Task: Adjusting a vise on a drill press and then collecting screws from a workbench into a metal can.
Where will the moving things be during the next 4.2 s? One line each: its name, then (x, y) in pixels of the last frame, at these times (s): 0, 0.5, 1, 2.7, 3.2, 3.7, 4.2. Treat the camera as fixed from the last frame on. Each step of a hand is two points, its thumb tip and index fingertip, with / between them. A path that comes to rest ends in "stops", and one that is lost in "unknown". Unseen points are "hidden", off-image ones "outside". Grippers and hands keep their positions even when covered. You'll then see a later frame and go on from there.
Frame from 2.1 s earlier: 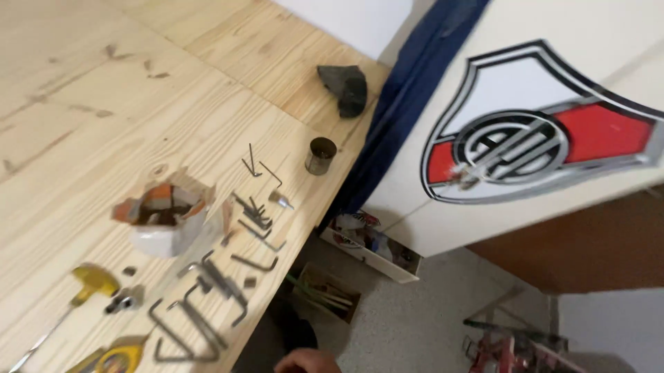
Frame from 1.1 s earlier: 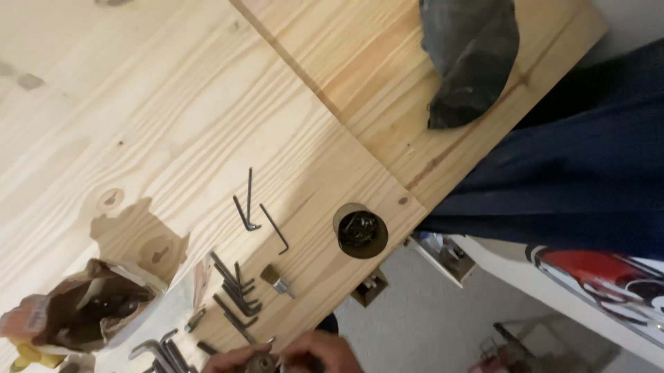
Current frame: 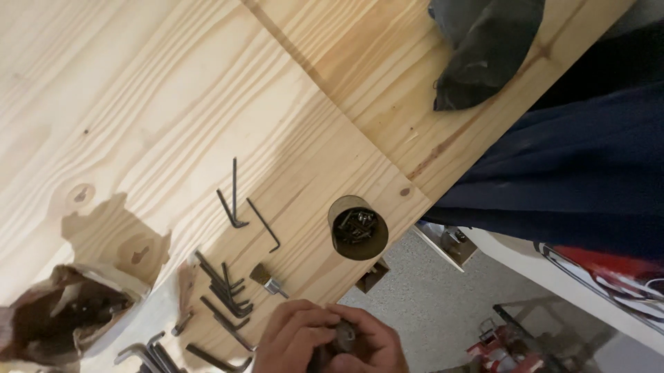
metal can of screws: (358, 228) (358, 228) (363, 225) hidden outside outside outside
small cylindrical metal tool part: (343, 335) (385, 284) (404, 249) hidden hidden hidden hidden
left hand: (334, 334)/(329, 337) (338, 247)/(337, 250) (348, 234)/(340, 234) unknown
right hand: (336, 352)/(330, 310) (374, 289)/(379, 264) (389, 232)/(394, 239) unknown

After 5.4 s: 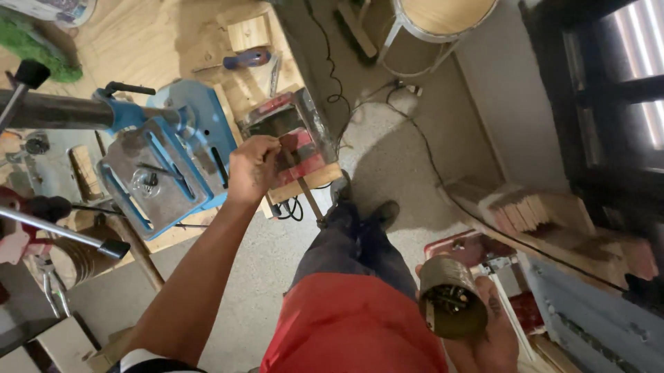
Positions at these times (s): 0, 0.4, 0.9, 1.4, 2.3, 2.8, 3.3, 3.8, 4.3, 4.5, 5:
metal can of screws: (451, 298) (448, 285) (455, 286) (451, 288) (440, 284) (436, 284) (435, 281) (431, 279) (410, 237) (411, 180) (477, 71)
left hand: (272, 146)/(279, 146) (276, 147)/(278, 150) (275, 143)/(281, 143) (272, 149)/(285, 145) (276, 143)/(279, 129) (276, 147)/(286, 132) (288, 148)/(277, 140) (270, 153)/(272, 149) (286, 137)/(275, 160) (285, 152)/(278, 155) (276, 153)/(276, 152)
right hand: (486, 290)/(476, 297) (474, 280)/(474, 290) (488, 281)/(478, 289) (483, 286)/(475, 284) (469, 286)/(466, 277) (465, 284)/(462, 291) (466, 275)/(459, 285) (461, 271)/(454, 275) (436, 226)/(439, 238) (437, 158)/(440, 175) (498, 40)/(504, 55)

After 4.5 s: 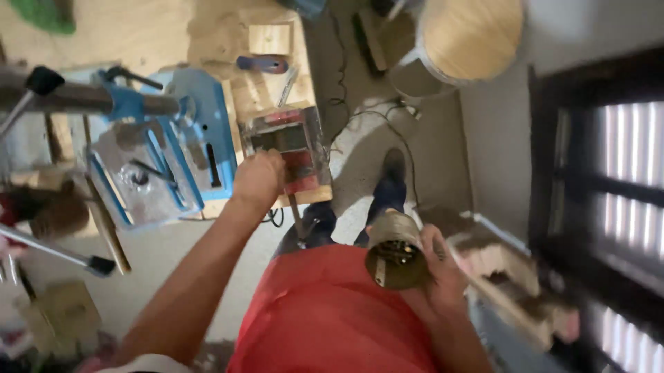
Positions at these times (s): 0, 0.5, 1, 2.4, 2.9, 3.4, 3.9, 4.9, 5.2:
metal can of screws: (395, 252) (476, 171) (525, 139) (525, 154) (479, 193) (251, 368) outside outside outside
left hand: (279, 167)/(271, 168) (270, 171)/(270, 169) (278, 151)/(276, 169) (563, 179)/(536, 174) (568, 280)/(439, 167) (166, 371)/(184, 323) outside outside outside
right hand: (422, 240)/(421, 255) (501, 150)/(502, 163) (544, 105)/(541, 120) (561, 134)/(553, 133) (525, 167)/(523, 172) outside outside outside outside

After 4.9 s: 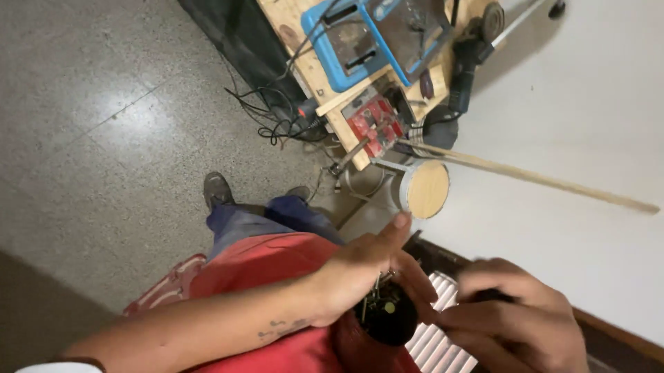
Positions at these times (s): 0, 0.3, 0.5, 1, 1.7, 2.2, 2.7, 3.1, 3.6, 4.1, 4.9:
metal can of screws: (378, 332) (367, 349) (366, 342) (371, 330) (376, 325) (375, 306) (414, 265) (429, 260) (425, 266) (415, 268) (416, 273)
small cylindrical metal tool part: (490, 297) hidden hidden hidden hidden (483, 250) (465, 275) (458, 216) hidden hidden hidden
small screw: hidden hidden hidden hidden (395, 293) (462, 261) (427, 184) (411, 151) (399, 123) (394, 123) (391, 124)
left hand: (403, 211)/(430, 300) (386, 214)/(393, 262) (378, 209)/(387, 261) (386, 199)/(408, 264) (392, 200)/(405, 263) (392, 198)/(410, 252) (395, 177)/(414, 214) (393, 194)/(419, 220) (385, 215)/(411, 231) (381, 219)/(406, 234) (381, 227)/(408, 239)
right hand: (445, 320)/(441, 320) (368, 316)/(384, 318) (372, 300)/(387, 310) (377, 288)/(391, 294) (402, 286)/(402, 294) (471, 256)/(449, 257) (457, 271)/(456, 275) (446, 224)/(443, 222) (402, 122)/(399, 120) (402, 124)/(394, 121) (395, 129)/(394, 123)

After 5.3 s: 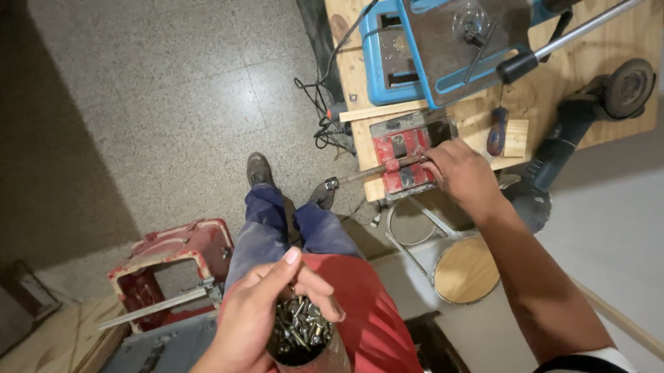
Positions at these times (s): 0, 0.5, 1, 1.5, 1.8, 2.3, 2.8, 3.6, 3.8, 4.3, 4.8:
metal can of screws: (307, 340) (306, 342) (325, 345) (316, 360) (314, 369) outside outside (294, 348) (293, 342) (300, 338) (306, 342)
small cylindrical metal tool part: hidden hidden hidden hidden hidden hidden hidden (437, 327) (471, 292) (485, 229) (467, 226)
small screw: (424, 157) (435, 154) (387, 330) (337, 338) hidden hidden hidden hidden hidden hidden hidden
small screw: hidden hidden hidden hidden hidden hidden hidden (384, 326) (407, 276) (435, 216) (434, 210)
left hand: (298, 250)/(333, 291) (291, 247)/(331, 288) (280, 228)/(359, 289) (274, 227)/(359, 286) (281, 224)/(365, 288) (274, 228)/(365, 292) (246, 226)/(373, 262) (229, 206)/(359, 243) (226, 203)/(357, 240) (231, 201)/(362, 240) (250, 209)/(365, 249)
right hand: (422, 164)/(428, 154) (437, 155)/(440, 153) (392, 330)/(400, 309) (344, 349)/(340, 331) (340, 361)/(330, 343) (343, 326)/(373, 349) (291, 327)/(313, 365) (378, 330)/(380, 311) (421, 293)/(433, 284) (448, 228)/(451, 223) (439, 214)/(437, 205)

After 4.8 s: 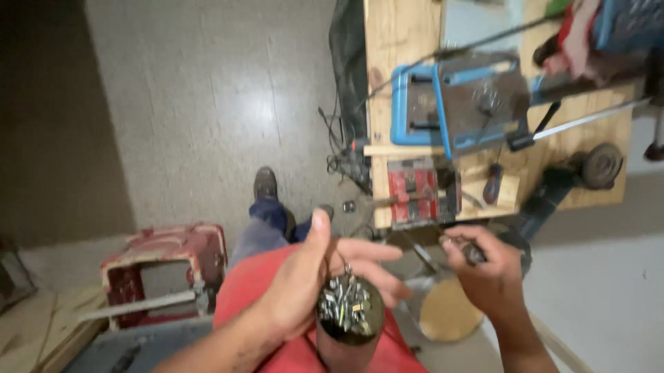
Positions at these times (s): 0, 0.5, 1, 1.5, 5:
metal can of screws: (349, 321) (339, 323) (328, 325) (324, 318) outside
small screw: (446, 236) (441, 201) (431, 193) (430, 192) hidden
left hand: (319, 208)/(399, 255) (313, 216)/(388, 257) (297, 222)/(374, 257) (299, 218)/(370, 254) outside
right hand: (450, 240)/(448, 233) (444, 205)/(441, 198) (432, 193)/(433, 191) (432, 193)/(434, 189) outside

